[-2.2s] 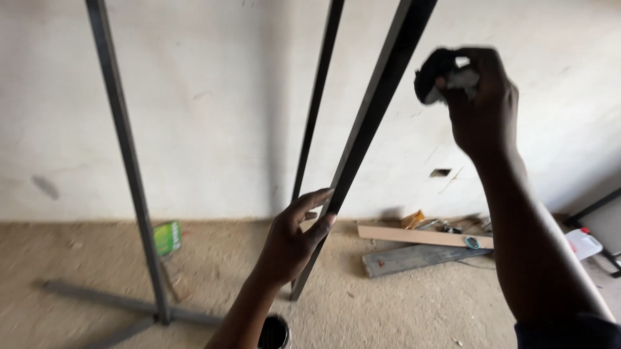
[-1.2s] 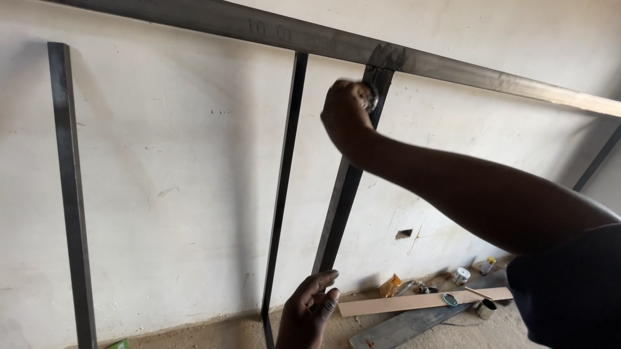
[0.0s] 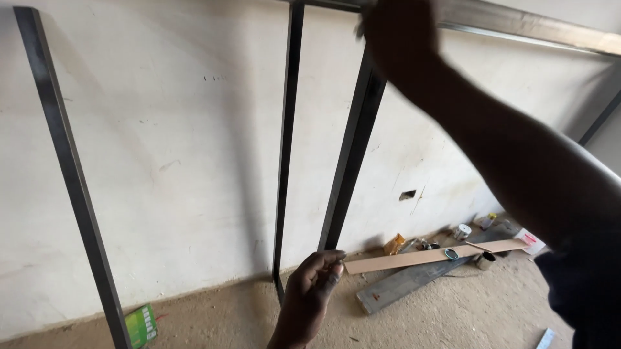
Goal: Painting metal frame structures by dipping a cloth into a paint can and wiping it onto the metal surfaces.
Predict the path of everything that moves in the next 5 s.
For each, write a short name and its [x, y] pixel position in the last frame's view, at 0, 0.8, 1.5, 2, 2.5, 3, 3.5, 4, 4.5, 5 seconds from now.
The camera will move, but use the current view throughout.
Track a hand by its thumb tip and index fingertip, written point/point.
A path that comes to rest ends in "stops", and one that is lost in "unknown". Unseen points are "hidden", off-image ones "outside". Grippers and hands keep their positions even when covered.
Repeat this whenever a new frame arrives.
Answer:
paint-soaked cloth wad: [363, 23] [441, 62] [435, 21] outside [451, 15] [416, 42] [431, 38] [499, 15] [545, 35] outside
left hand: [340, 268]/[346, 257] [384, 233]/[386, 226] [429, 202]/[424, 195] [441, 185]/[436, 179] [427, 205]/[417, 194] [445, 203]/[434, 196] [462, 196]/[452, 190] [500, 179]/[493, 175] [467, 166]/[459, 162] [419, 162]/[416, 159]
right hand: [372, 35]/[372, 44] [435, 70]/[449, 57] [506, 35]/[521, 25] outside [455, 22]/[456, 11] [414, 55]/[416, 46] [425, 52]/[429, 40] [497, 22]/[506, 10] [559, 30]/[552, 33] outside

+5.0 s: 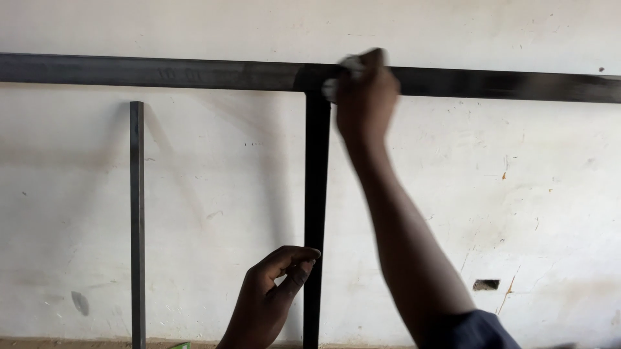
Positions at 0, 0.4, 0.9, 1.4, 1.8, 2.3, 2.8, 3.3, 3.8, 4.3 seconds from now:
paint-soaked cloth wad: [343, 74] [311, 64] [537, 82] outside [528, 339] outside outside outside outside outside
left hand: [311, 264]/[322, 257] [311, 273]/[323, 267] [469, 268]/[475, 265] [526, 286]/[524, 280] outside outside outside outside outside outside
right hand: [352, 76]/[355, 66] [303, 68]/[318, 66] [541, 90]/[545, 83] outside outside/[526, 327] outside outside outside outside outside

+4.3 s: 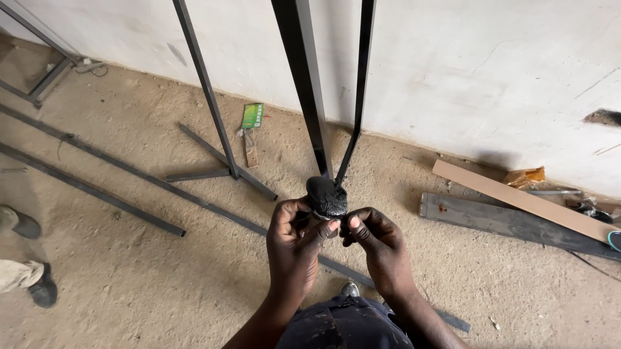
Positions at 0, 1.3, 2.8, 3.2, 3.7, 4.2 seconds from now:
paint-soaked cloth wad: [327, 199] [302, 197] [284, 206] [228, 191] [142, 161] [147, 161]
left hand: [333, 223]/[314, 211] [299, 208]/[287, 201] [320, 211]/[308, 205] [258, 195]/[262, 193] [152, 169]/[160, 159] [156, 163]/[163, 166]
right hand: [351, 220]/[344, 227] [347, 207]/[345, 224] [334, 220]/[326, 224] [292, 210]/[295, 214] [155, 159]/[157, 153] [185, 148]/[187, 146]

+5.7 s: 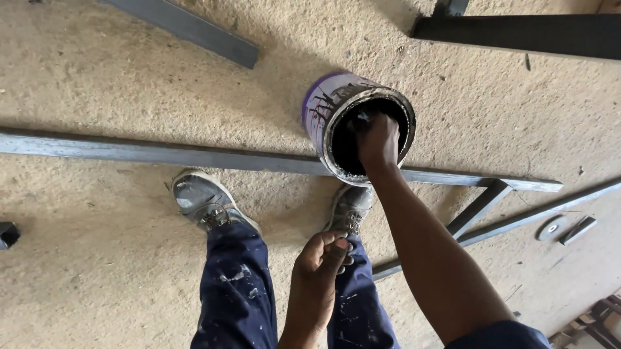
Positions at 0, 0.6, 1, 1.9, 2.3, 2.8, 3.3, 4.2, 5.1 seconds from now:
paint-soaked cloth wad: [360, 121] [357, 138] [357, 143] [351, 143] [407, 159] [426, 177] [470, 118] outside [474, 23]
purple and white can of black paint: [357, 129] [357, 129] [357, 129] [357, 129] [357, 129] [357, 129] [361, 110] outside outside
left hand: [342, 242]/[347, 234] [338, 238]/[343, 232] [341, 238]/[347, 232] [343, 234]/[347, 227] [353, 226]/[356, 216] [356, 224]/[365, 220] [328, 212]/[340, 207] [50, 195]/[129, 143] [344, 118]/[372, 92]
right hand: [356, 127]/[363, 126] [365, 124]/[362, 122] [366, 128]/[365, 131] [364, 129]/[359, 137] [420, 149]/[411, 143] [446, 176]/[428, 165] [504, 113]/[494, 97] outside [497, 1]/[466, 31]

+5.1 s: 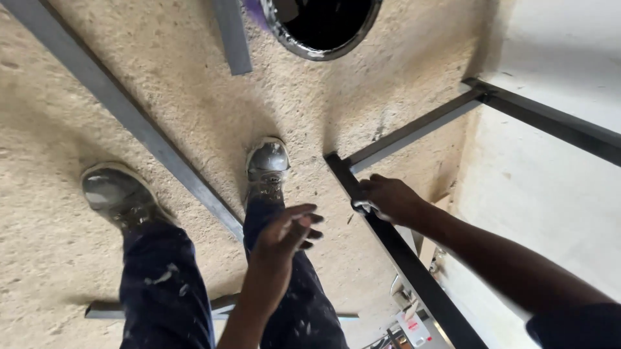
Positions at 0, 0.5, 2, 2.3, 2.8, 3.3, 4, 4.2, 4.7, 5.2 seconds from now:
paint-soaked cloth wad: [361, 202] [330, 146] [460, 331] [364, 154] [385, 131] [407, 121] [410, 120] [345, 154] [365, 171] [364, 129]
left hand: [303, 217]/[315, 206] [286, 215]/[300, 209] [388, 291]/[392, 277] [349, 244]/[353, 241] [348, 204]/[349, 205] [343, 185]/[344, 185] [341, 187]/[342, 184] [356, 199]/[354, 199] [359, 201]/[357, 197] [362, 197]/[361, 197]
right hand: [375, 203]/[356, 202] [338, 150]/[329, 149] [465, 335]/[444, 325] [357, 158]/[362, 159] [388, 134]/[384, 130] [407, 128]/[406, 124] [404, 124]/[402, 115] [350, 156]/[344, 150] [367, 174]/[360, 160] [363, 129]/[368, 123]

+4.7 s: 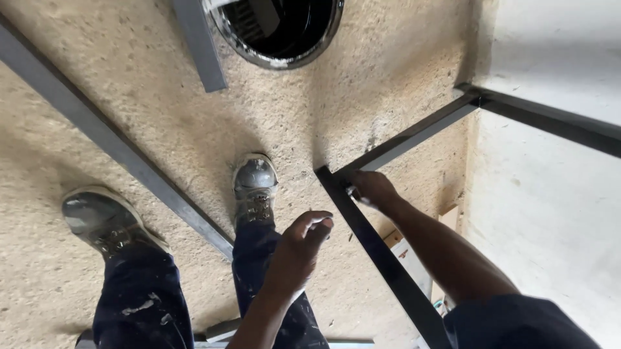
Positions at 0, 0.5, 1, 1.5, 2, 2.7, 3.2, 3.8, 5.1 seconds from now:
paint-soaked cloth wad: [353, 190] [346, 147] [314, 174] [341, 174] [329, 12] [398, 21] [366, 5] outside [373, 13]
purple and white can of black paint: [278, 23] [278, 23] [278, 23] [278, 23] [278, 23] outside [350, 9] stops
left hand: [326, 223]/[331, 219] [333, 219]/[338, 218] [304, 225]/[312, 225] [305, 230]/[316, 223] [337, 213]/[349, 207] [277, 89]/[304, 105] [270, 41]/[287, 61] [316, 113]/[313, 111] [345, 112]/[345, 115]
right hand: [356, 193]/[347, 179] [345, 147]/[350, 140] [319, 171]/[317, 171] [315, 152]/[330, 169] outside outside outside outside outside

